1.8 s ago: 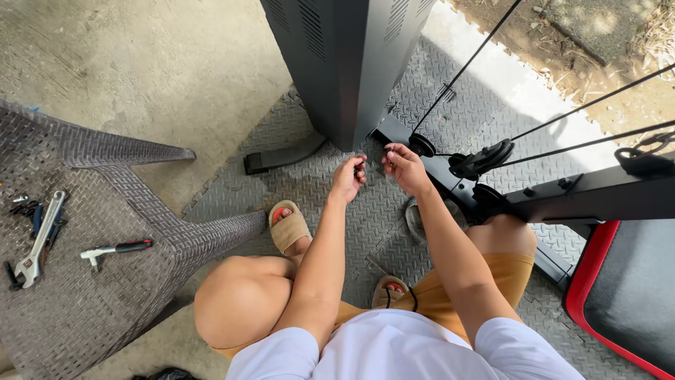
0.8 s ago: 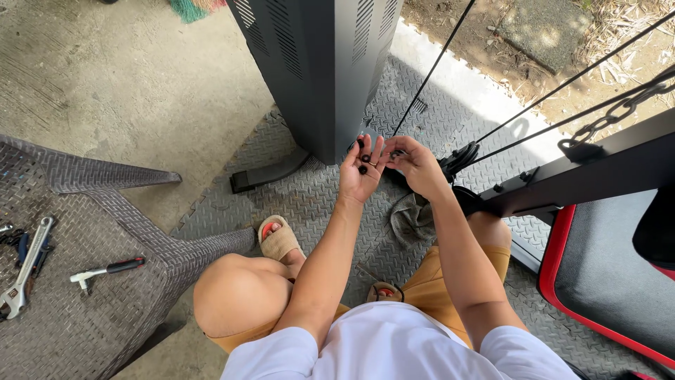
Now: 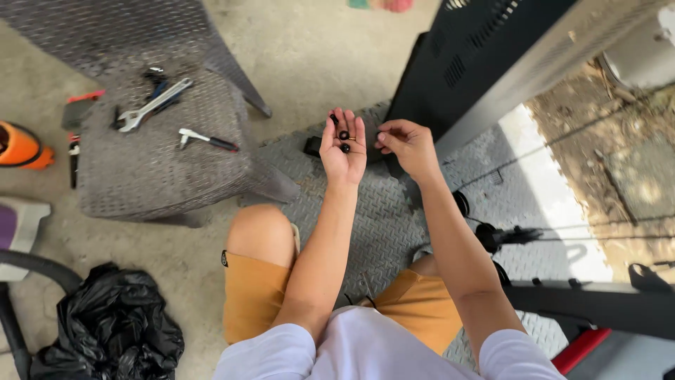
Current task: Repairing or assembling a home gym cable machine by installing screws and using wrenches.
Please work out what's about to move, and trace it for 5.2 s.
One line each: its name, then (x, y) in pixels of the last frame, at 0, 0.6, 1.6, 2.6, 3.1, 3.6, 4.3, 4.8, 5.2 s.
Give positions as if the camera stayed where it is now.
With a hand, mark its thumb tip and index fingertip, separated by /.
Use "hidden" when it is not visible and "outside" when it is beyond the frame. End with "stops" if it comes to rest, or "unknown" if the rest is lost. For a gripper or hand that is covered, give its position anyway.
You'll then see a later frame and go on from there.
small black screw with washer: (378, 138) (220, 121) (218, 74) stops
handful of black screws and washers: (344, 139) (184, 176) (271, 149) (395, 130) (403, 146) (410, 157) (437, 167) stops
left hand: (327, 121)/(331, 115) (157, 167)/(157, 159) (257, 134)/(261, 114) (395, 105)/(412, 95) (393, 59)/(404, 54) (409, 146)/(410, 152) (434, 168)/(438, 164) stops
right hand: (383, 131)/(382, 126) (221, 120)/(219, 114) (273, 126)/(266, 116) (407, 120)/(410, 106) (407, 78)/(411, 73) (416, 157)/(415, 158) (442, 168)/(442, 166) (439, 169)/(436, 166) (438, 171)/(434, 167)

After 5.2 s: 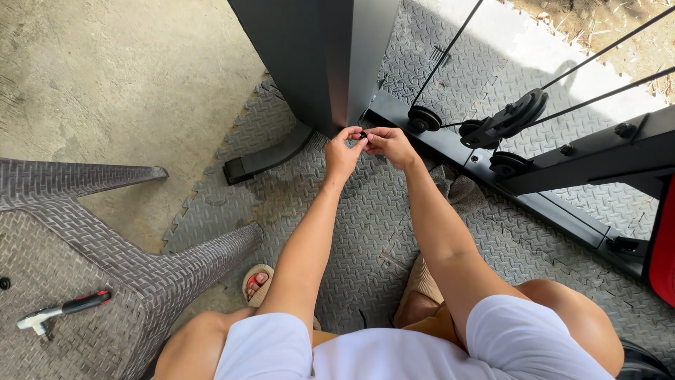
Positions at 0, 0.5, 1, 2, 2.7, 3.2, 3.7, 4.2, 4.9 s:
left hand: (366, 139)/(360, 128) (369, 142)/(368, 132) (363, 142)/(356, 139) (361, 136)/(352, 137) (360, 133)/(350, 132) (360, 133)/(351, 131) (361, 134)/(350, 131) (357, 136)/(342, 137) (357, 134)/(341, 132)
right hand: (369, 134)/(363, 133) (373, 137)/(367, 135) (378, 124)/(378, 120) (374, 122)/(378, 116) (371, 118)/(376, 113) (374, 118)/(377, 111) (377, 120)/(377, 116) stops

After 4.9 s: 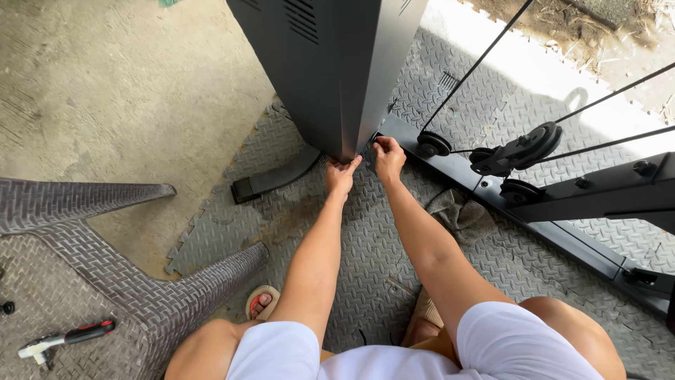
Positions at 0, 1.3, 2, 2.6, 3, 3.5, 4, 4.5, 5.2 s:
left hand: (360, 157)/(344, 153) (363, 154)/(353, 163) (364, 150)/(352, 155) (364, 150)/(355, 157) (363, 152)/(355, 157) (361, 159)/(326, 152) (337, 166)/(322, 151) (328, 168)/(319, 138) (339, 169)/(319, 137)
right hand: (376, 142)/(377, 139) (375, 143)/(376, 140) (378, 138)/(374, 145) (379, 135)/(374, 142) (379, 132)/(372, 143) (378, 134)/(374, 139) (386, 128)/(374, 146) (380, 136)/(373, 156) (367, 145)/(357, 146)

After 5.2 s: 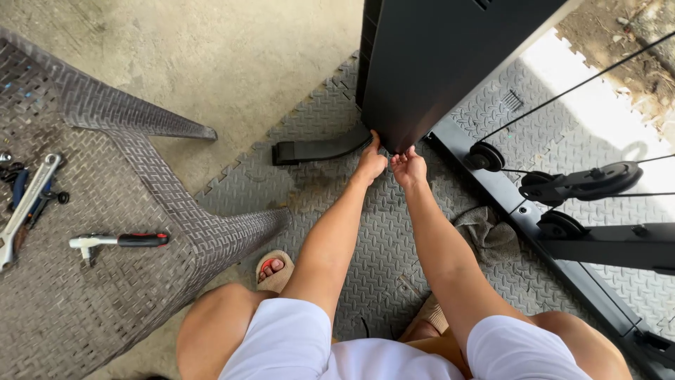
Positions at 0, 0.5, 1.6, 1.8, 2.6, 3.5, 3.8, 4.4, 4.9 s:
left hand: (384, 160)/(372, 124) (361, 146)/(360, 140) (358, 140)/(360, 116) (358, 142)/(358, 114) (354, 147)/(356, 116) (378, 145)/(390, 154) (388, 146)/(392, 146) (388, 146)/(393, 152) (390, 145)/(397, 157)
right hand: (412, 144)/(403, 143) (418, 143)/(412, 145) (385, 152)/(386, 148) (383, 152)/(385, 148) (431, 142)/(432, 137) (435, 137)/(426, 146) (437, 135)/(429, 148) (439, 132)/(429, 147) (444, 130)/(433, 148)

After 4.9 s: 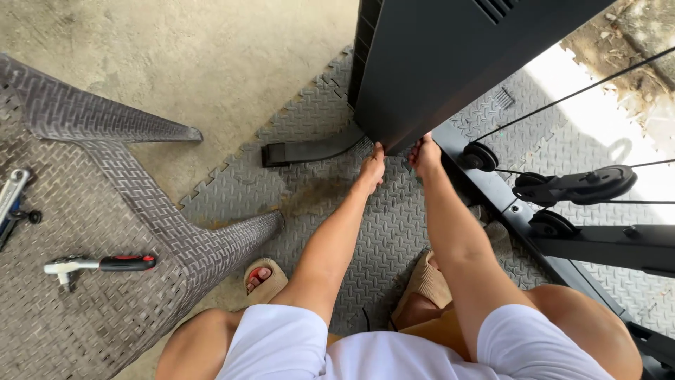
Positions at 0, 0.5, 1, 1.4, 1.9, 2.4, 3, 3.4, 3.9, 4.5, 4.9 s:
left hand: (378, 142)/(385, 154) (370, 140)/(363, 143) (373, 139)/(347, 115) (369, 144)/(354, 127) (368, 134)/(351, 128) (369, 136)/(345, 111) (367, 135)/(343, 110) (366, 132)/(346, 108) (369, 133)/(355, 111) (367, 135)/(348, 107) (363, 135)/(350, 109)
right hand: (432, 126)/(421, 144) (403, 139)/(385, 139) (406, 139)/(383, 141) (402, 142)/(381, 143) (403, 139)/(382, 138) (407, 140)/(385, 137) (406, 137)/(384, 133) (405, 137)/(383, 132) (407, 137)/(386, 137) (404, 136)/(384, 140) (407, 138)/(392, 143)

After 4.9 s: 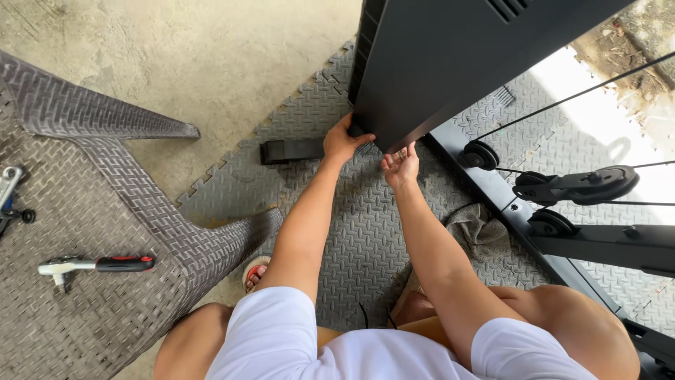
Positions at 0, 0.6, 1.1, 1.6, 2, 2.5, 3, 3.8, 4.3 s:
left hand: (375, 138)/(361, 111) (371, 139)/(350, 125) (369, 135)/(350, 120) (365, 136)/(347, 116) (349, 135)/(345, 117) (354, 129)/(360, 115) (361, 128)/(360, 122) (355, 118)/(355, 121) (354, 115)/(349, 110)
right hand: (416, 141)/(401, 146) (413, 141)/(405, 137) (414, 141)/(407, 136) (410, 140)/(406, 134) (390, 153)/(388, 150) (381, 149)/(376, 142) (382, 146)/(379, 141) (369, 140)/(366, 136) (373, 136)/(375, 129)

